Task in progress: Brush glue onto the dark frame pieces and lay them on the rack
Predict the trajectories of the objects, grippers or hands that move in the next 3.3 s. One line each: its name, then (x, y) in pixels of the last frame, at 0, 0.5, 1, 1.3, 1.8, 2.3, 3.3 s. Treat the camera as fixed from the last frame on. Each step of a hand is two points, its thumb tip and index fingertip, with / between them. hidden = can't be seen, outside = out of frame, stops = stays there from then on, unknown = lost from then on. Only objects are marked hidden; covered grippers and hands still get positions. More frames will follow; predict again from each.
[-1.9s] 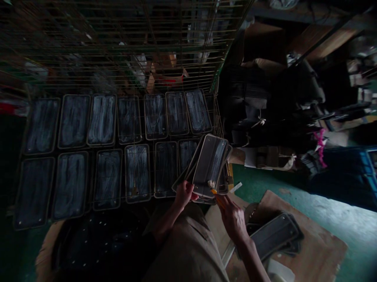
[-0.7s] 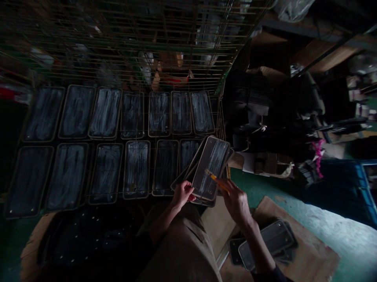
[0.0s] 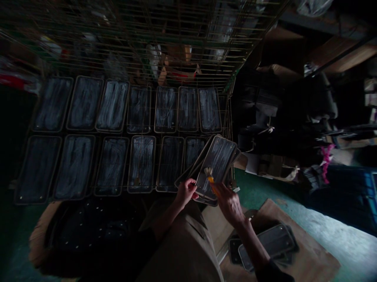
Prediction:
orange-handled glue brush: (213, 184) (216, 164) (210, 202) (232, 194) (220, 208) (231, 190) (243, 191)
right hand: (217, 191)/(210, 185) (219, 169)/(213, 163) (214, 209)/(208, 202) (234, 200)/(232, 193) (225, 214)/(222, 208) (232, 197)/(228, 191) (246, 192)/(242, 189)

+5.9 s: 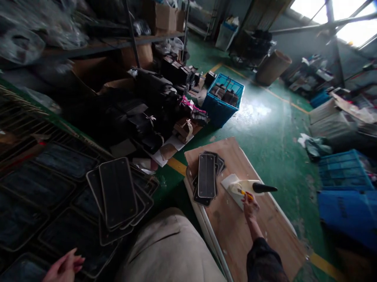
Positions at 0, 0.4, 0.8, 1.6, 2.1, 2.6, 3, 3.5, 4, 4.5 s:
orange-handled glue brush: (246, 195) (244, 190) (244, 193) (246, 195) (227, 190) (202, 182) (101, 182) (98, 169) (100, 170) (112, 206)
left hand: (86, 241)/(86, 248) (122, 233)/(118, 239) (124, 225)/(119, 230) (123, 229)/(118, 232) (113, 227)/(108, 231) (106, 222)/(100, 227) (102, 223)/(100, 230) (100, 222)/(99, 231) stops

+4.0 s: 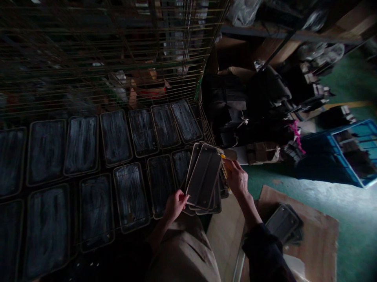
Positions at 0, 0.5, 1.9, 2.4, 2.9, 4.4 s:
orange-handled glue brush: (224, 162) (213, 200) (208, 170) (197, 207) (222, 160) (201, 210)
right hand: (227, 166)/(223, 160) (218, 212)/(213, 205) (212, 178)/(206, 171) (205, 216)/(199, 212) (225, 168)/(221, 162) (206, 215)/(204, 209)

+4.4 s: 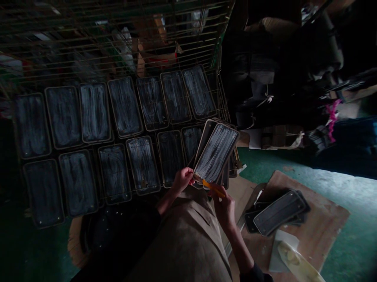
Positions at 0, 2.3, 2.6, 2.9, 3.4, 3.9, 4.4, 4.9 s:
orange-handled glue brush: (210, 186) hidden (236, 156) (236, 136) (225, 163) (210, 186) (226, 141) (210, 159)
dark rectangular frame piece: (216, 154) (151, 102) stops
left hand: (195, 173)/(194, 174) (142, 121)/(141, 121) unknown

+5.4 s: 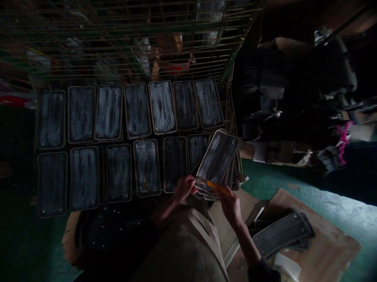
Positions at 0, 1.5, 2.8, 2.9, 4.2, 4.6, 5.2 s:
orange-handled glue brush: (213, 186) (233, 154) (230, 179) (236, 169) (226, 164) (210, 196) (226, 199)
right hand: (219, 190)/(216, 186) (236, 166)/(231, 158) (236, 185)/(232, 179) (241, 175)/(237, 169) (228, 174)/(225, 169) (215, 204)/(212, 197) (230, 208)/(228, 202)

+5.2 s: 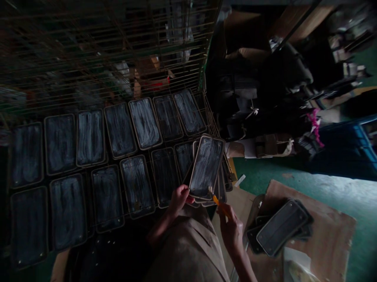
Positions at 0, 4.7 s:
dark rectangular frame piece: (207, 168) (190, 133)
left hand: (191, 189)/(191, 190) (201, 203)/(194, 202)

